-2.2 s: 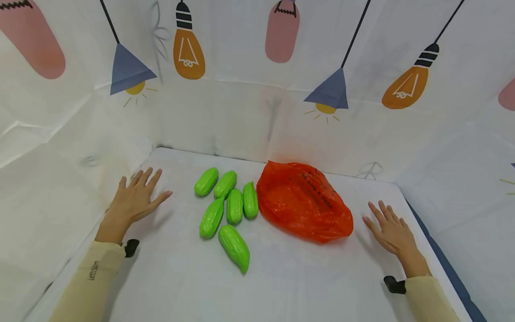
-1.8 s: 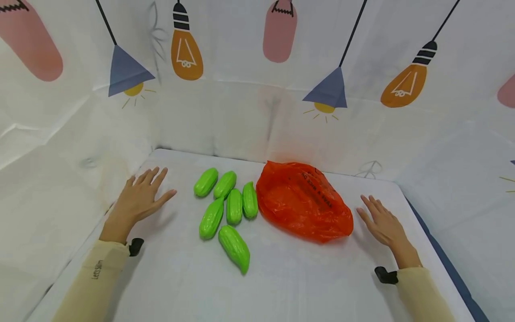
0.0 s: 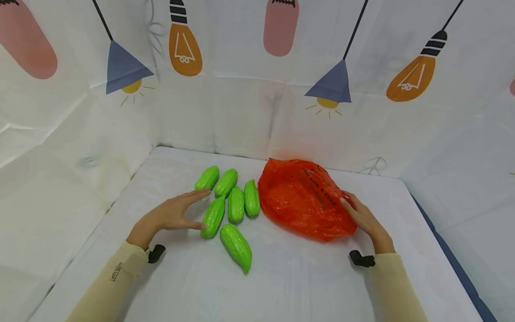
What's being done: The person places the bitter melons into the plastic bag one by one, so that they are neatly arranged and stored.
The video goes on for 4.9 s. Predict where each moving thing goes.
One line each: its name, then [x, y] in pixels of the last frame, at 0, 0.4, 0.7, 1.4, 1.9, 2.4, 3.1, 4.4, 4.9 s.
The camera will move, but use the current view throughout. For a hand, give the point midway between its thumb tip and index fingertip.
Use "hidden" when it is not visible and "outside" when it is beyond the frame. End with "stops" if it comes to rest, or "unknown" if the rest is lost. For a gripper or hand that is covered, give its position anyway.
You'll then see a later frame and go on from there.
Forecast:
green bitter melon with pointed tip: [213, 217] [213, 217] [213, 217] [213, 217] [214, 216] [215, 216] [215, 203] [257, 188] [273, 187]
left hand: [206, 211] [206, 216] [206, 219] [209, 221] [211, 220] [211, 220] [212, 206] [256, 189] [273, 189]

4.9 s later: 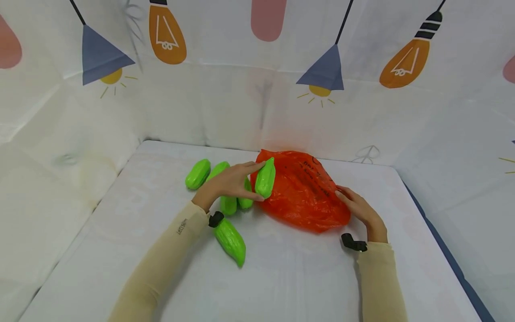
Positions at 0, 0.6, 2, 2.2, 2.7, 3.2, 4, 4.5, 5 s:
green bitter melon with pointed tip: [266, 179] [280, 178] [279, 184] stops
left hand: [265, 181] [280, 181] [282, 183] [281, 185] [282, 188] [280, 189] [280, 186] [271, 180] [260, 178]

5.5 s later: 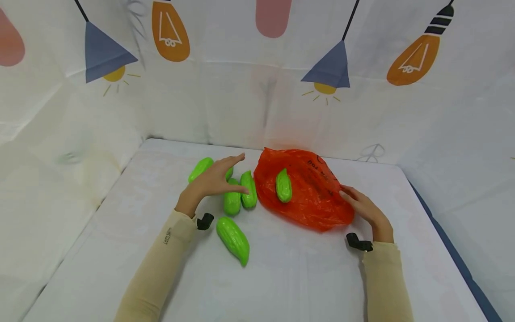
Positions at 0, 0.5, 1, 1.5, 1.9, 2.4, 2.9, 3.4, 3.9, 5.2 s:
green bitter melon: [200, 171] [200, 171] [200, 171] [200, 171] [201, 172] [202, 173] [203, 174] [203, 170] [212, 165] [255, 175]
left hand: [247, 174] [232, 173] [212, 174] [201, 174] [199, 176] [198, 177] [201, 177] [201, 170] [211, 167] [256, 177]

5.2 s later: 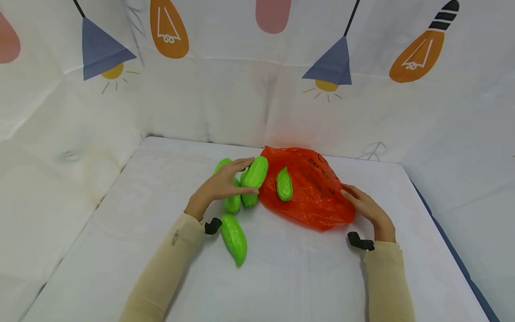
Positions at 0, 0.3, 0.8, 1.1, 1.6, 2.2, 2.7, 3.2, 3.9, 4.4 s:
green bitter melon: [255, 174] [266, 169] [286, 174] [296, 179] [303, 182] [306, 184] [303, 188] stops
left hand: [256, 176] [268, 172] [288, 177] [299, 182] [308, 183] [310, 186] [308, 190] [305, 192] [308, 190] [314, 186]

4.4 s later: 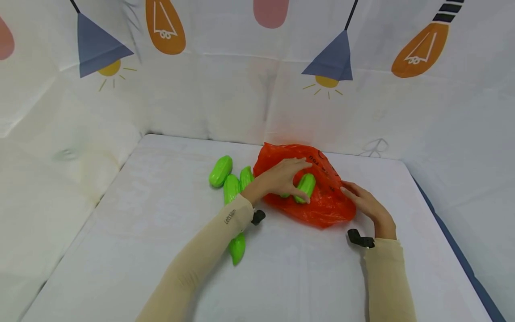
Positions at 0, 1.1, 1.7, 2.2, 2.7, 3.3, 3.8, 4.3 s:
green bitter melon: [220, 172] [220, 172] [220, 172] [220, 172] [220, 171] [219, 172] [223, 165] [233, 165]
left hand: [313, 184] [278, 172] [247, 160] [225, 166] [220, 173] [217, 176] [222, 167] [232, 168]

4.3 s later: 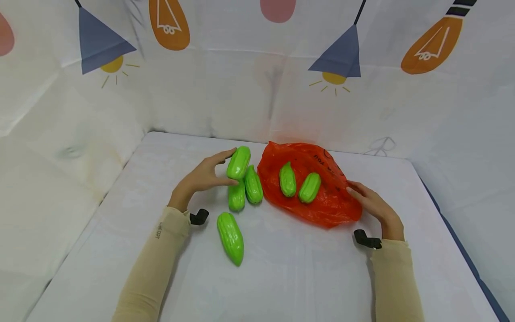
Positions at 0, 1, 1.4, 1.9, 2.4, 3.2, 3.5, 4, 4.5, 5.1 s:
green bitter melon: [238, 164] [261, 172] [275, 166] [309, 179] [315, 184] [322, 189] [323, 195] [319, 191] stops
left hand: [237, 166] [259, 176] [274, 169] [308, 182] [317, 187] [324, 192] [326, 198] [322, 195] stops

